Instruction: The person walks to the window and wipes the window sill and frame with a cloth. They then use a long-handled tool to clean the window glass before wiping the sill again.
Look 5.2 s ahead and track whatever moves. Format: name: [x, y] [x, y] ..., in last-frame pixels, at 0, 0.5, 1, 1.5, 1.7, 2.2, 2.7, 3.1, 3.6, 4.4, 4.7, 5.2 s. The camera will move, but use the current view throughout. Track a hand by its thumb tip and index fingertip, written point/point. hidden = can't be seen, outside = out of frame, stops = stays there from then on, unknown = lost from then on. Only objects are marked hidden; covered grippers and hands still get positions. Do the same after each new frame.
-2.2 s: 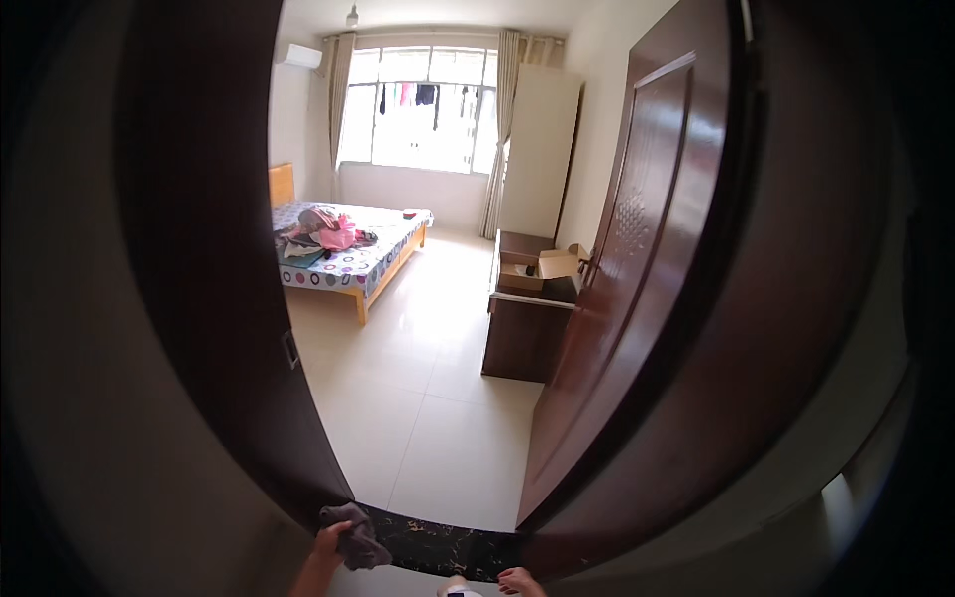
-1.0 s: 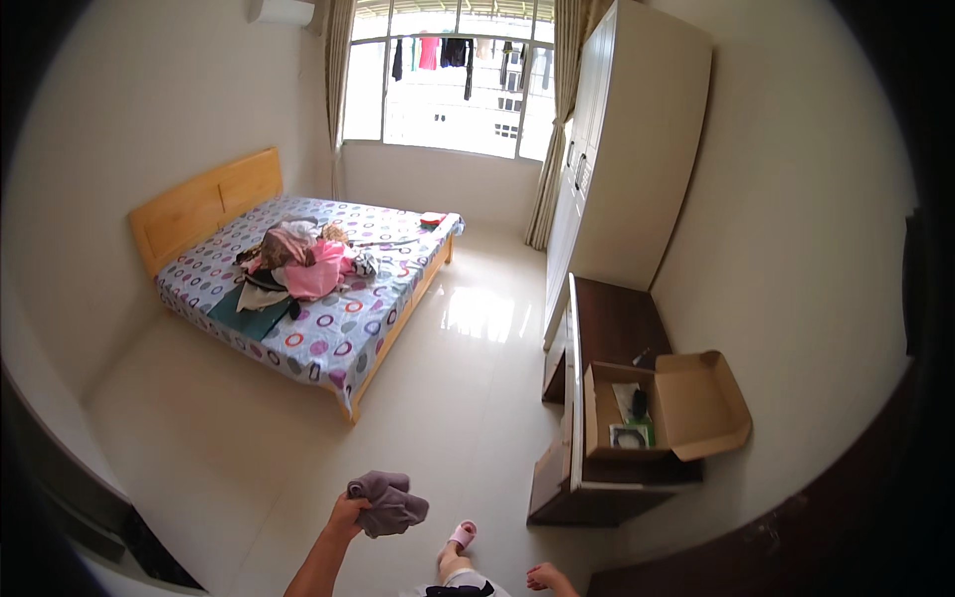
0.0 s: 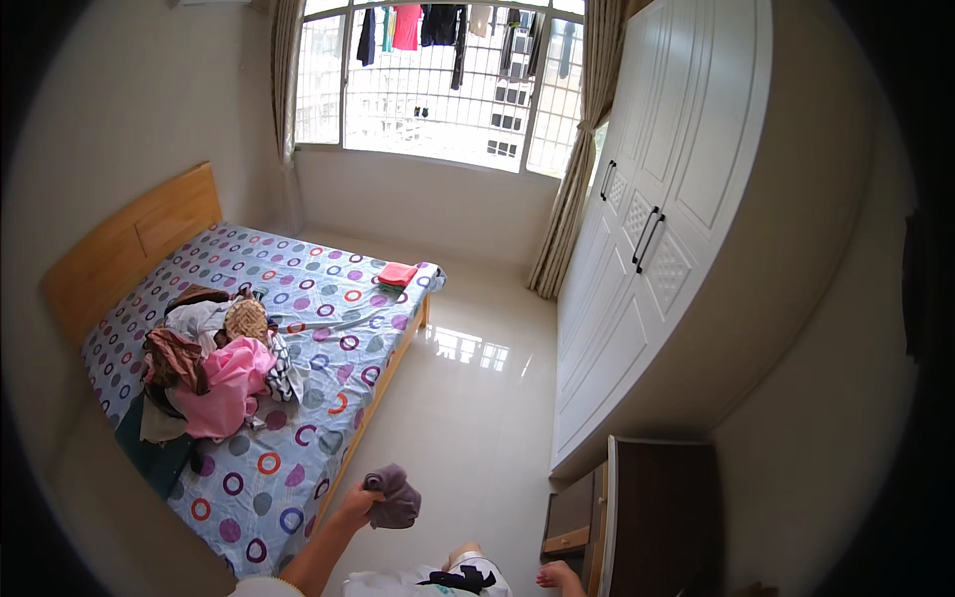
purple-grey cloth: [392, 497] [464, 341] [487, 257] [476, 217] [461, 210] [457, 179] [481, 139] [494, 178] [437, 168] [424, 165] [416, 166] [470, 173]
left hand: [383, 498]/[390, 481] [457, 341]/[461, 330] [483, 255]/[486, 252] [471, 216]/[471, 214] [455, 208]/[454, 206] [473, 180]/[463, 177] [419, 158]/[419, 158] [391, 183]/[391, 185] [375, 180]/[376, 182] [384, 163]/[382, 162] [398, 168]/[394, 165] [400, 165]/[396, 164]
right hand: [539, 571]/[538, 573] [538, 422]/[538, 425] [566, 395]/[565, 397] [562, 304]/[562, 306] [523, 244]/[522, 247] [461, 179]/[453, 184] [479, 139]/[480, 136] [484, 181]/[489, 179] [426, 170]/[428, 168] [415, 170]/[415, 169] [408, 168]/[410, 165] [467, 174]/[470, 173]

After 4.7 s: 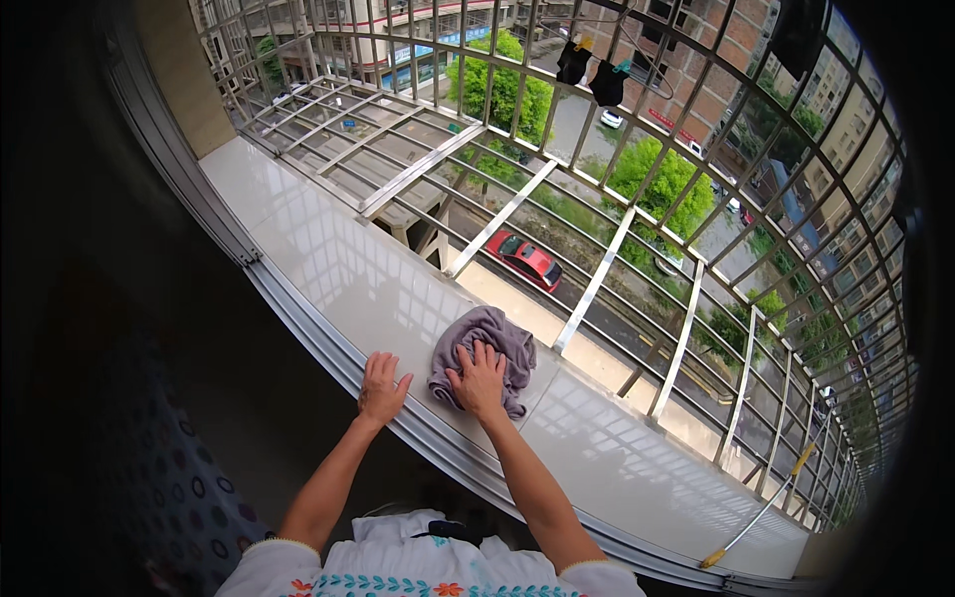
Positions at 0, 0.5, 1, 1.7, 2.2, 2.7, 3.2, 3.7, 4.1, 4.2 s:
purple-grey cloth: [483, 360] [646, 448] [468, 350] [427, 330] [398, 310] [355, 254] [316, 289] stops
left hand: [407, 378]/[397, 360] [415, 376]/[403, 359] [394, 368]/[393, 348] [375, 323]/[382, 317] [353, 278]/[367, 273] [328, 174]/[337, 169] [275, 289]/[273, 288] [264, 300]/[274, 286] [223, 373]/[225, 363] [215, 379]/[217, 372]
right hand: [449, 371]/[462, 346] [635, 449]/[646, 438] [427, 344]/[451, 320] [444, 380]/[448, 368] [432, 315]/[434, 312] [391, 201]/[390, 200] [304, 325]/[303, 319] [305, 313]/[310, 316] [277, 274]/[281, 276] [270, 278]/[275, 279]

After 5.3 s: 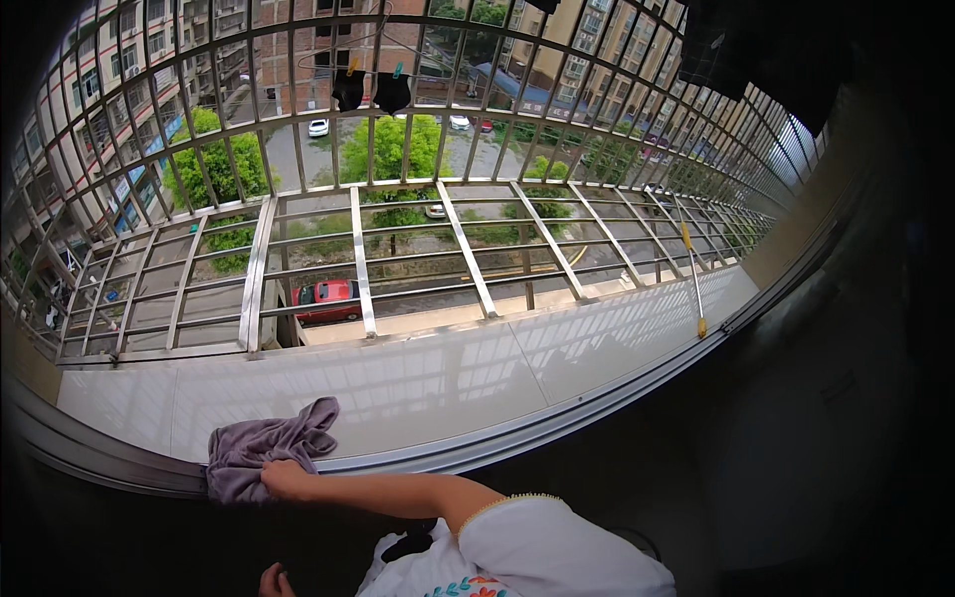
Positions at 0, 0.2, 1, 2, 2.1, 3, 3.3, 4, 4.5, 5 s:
purple-grey cloth: [269, 451] [295, 454] [290, 461] [604, 371] [601, 372] [278, 445] [279, 450] [269, 446] [270, 449] [376, 389]
left hand: [281, 576]/[277, 567] [275, 577]/[271, 569] [283, 536]/[285, 525] [378, 525]/[378, 515] [376, 527]/[376, 517] [267, 594]/[265, 586] [261, 587]/[261, 578] [257, 560]/[258, 551] [249, 531]/[251, 521] [246, 525]/[247, 515]
right hand: [272, 486]/[271, 483] [323, 484]/[320, 480] [320, 489]/[318, 485] [623, 397]/[621, 394] [616, 400]/[614, 397] [234, 472]/[229, 464] [238, 478]/[234, 472] [242, 473]/[240, 469] [262, 472]/[253, 468] [355, 422]/[355, 391]

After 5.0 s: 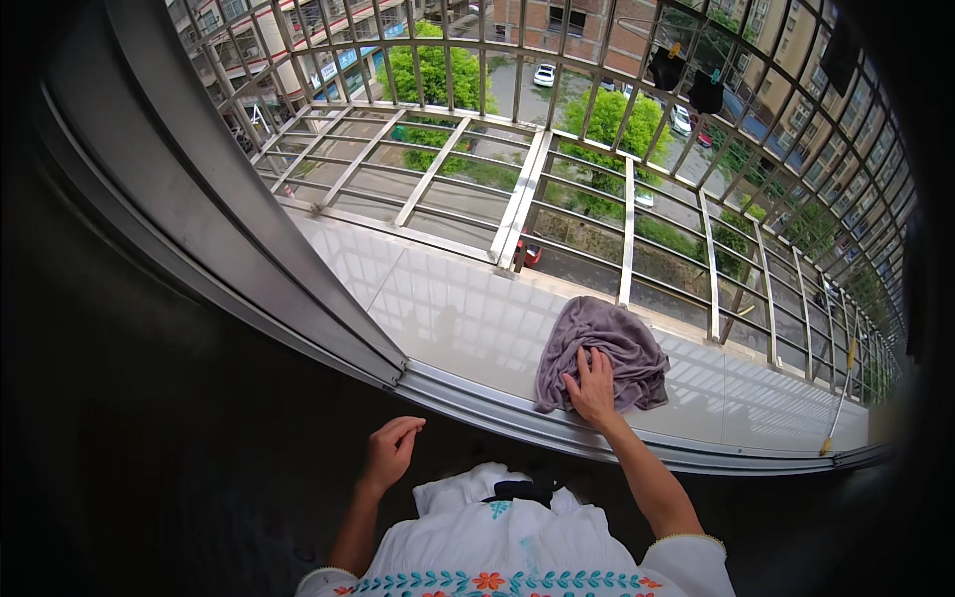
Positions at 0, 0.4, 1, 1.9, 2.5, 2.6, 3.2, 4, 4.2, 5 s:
purple-grey cloth: [601, 357] [480, 322] [659, 343] [690, 359] [559, 341] [502, 330] [427, 287] [643, 340] [649, 349] [669, 357]
left hand: [413, 429]/[421, 421] [466, 388]/[465, 378] [459, 384]/[459, 376] [462, 375]/[450, 360] [472, 377]/[457, 363] [468, 378]/[453, 363] [463, 387]/[450, 371] [453, 378]/[444, 364] stops
right hand: [566, 377]/[581, 350] [427, 338]/[432, 310] [679, 334]/[680, 321] [692, 377]/[707, 356] [545, 375]/[541, 344] [497, 374]/[485, 343] [422, 312]/[426, 283] [642, 353]/[660, 335] [629, 351]/[647, 332] [662, 380]/[674, 361]

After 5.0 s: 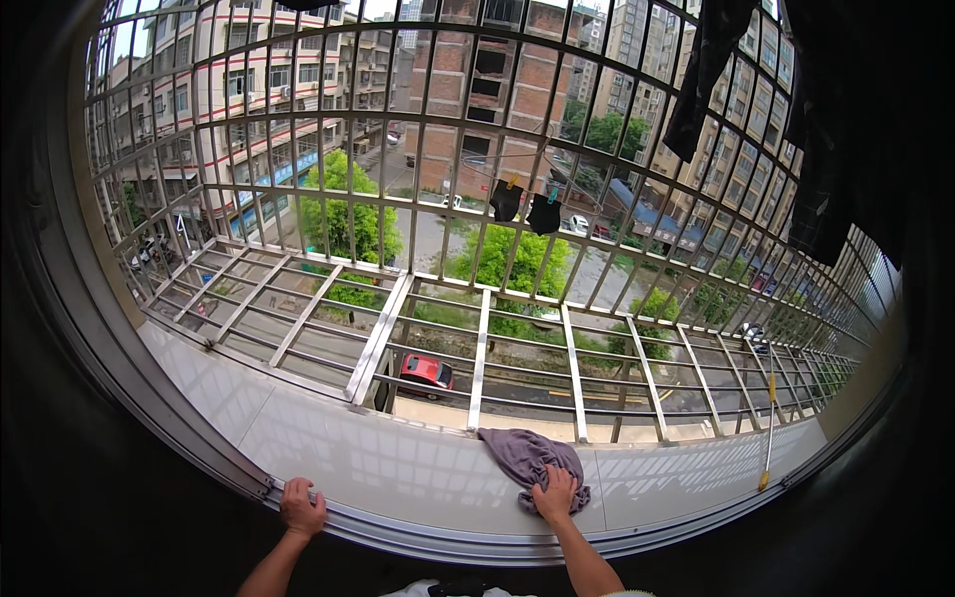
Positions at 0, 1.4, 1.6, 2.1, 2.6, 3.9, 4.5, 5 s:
purple-grey cloth: [537, 466] [412, 445] [479, 456] [382, 465] [544, 463] [583, 489] [598, 496] [587, 513]
left hand: [318, 496]/[310, 488] [325, 501]/[314, 485] [323, 498]/[313, 484] [310, 492]/[303, 479] [315, 493]/[313, 484] [500, 516]/[502, 504] [528, 510]/[530, 506] [511, 559]/[514, 555]
right hand: [534, 487]/[544, 468] [422, 467]/[427, 445] [478, 475]/[491, 454] [367, 502]/[363, 477] [546, 479]/[557, 459] [620, 491]/[613, 475] [579, 515]/[575, 511] [539, 558]/[539, 554]

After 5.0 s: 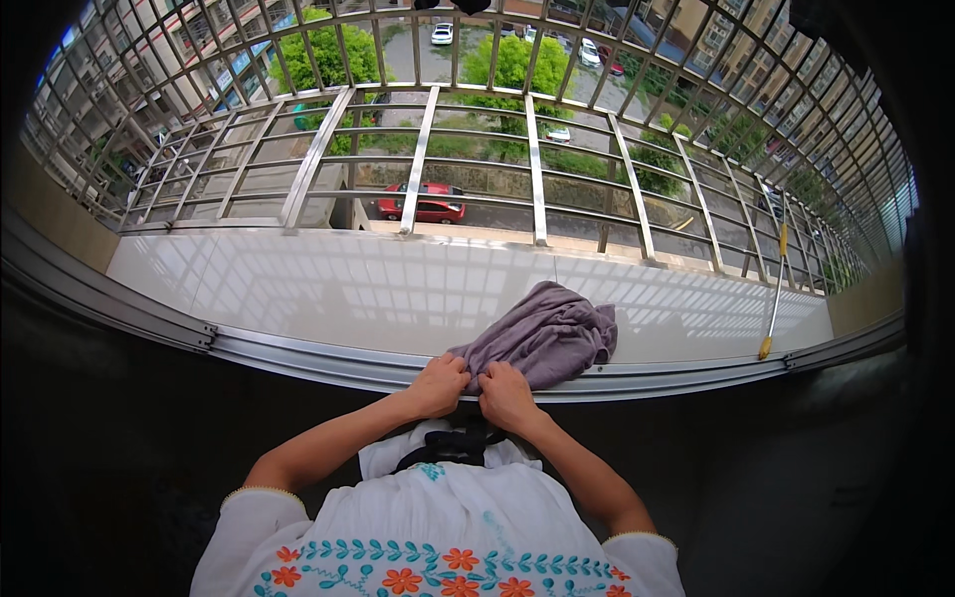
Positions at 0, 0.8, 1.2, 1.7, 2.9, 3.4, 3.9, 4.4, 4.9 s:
purple-grey cloth: [545, 339] [543, 321] [512, 328] [528, 230] [555, 300] [596, 336] [684, 324] [560, 294] [637, 299]
left hand: [455, 391]/[461, 386] [441, 306]/[447, 297] [379, 353]/[369, 330] [365, 344]/[349, 328] [351, 338]/[341, 325] [341, 335]/[336, 321] [425, 323]/[412, 304] [482, 312]/[446, 293] [493, 313]/[454, 294]
right hand: [486, 392]/[486, 387] [485, 329]/[485, 322] [515, 354]/[506, 333] [517, 206]/[516, 200] [511, 340]/[515, 319] [616, 373]/[618, 355] [690, 347]/[696, 330] [530, 325]/[525, 292] [645, 298]/[646, 279]

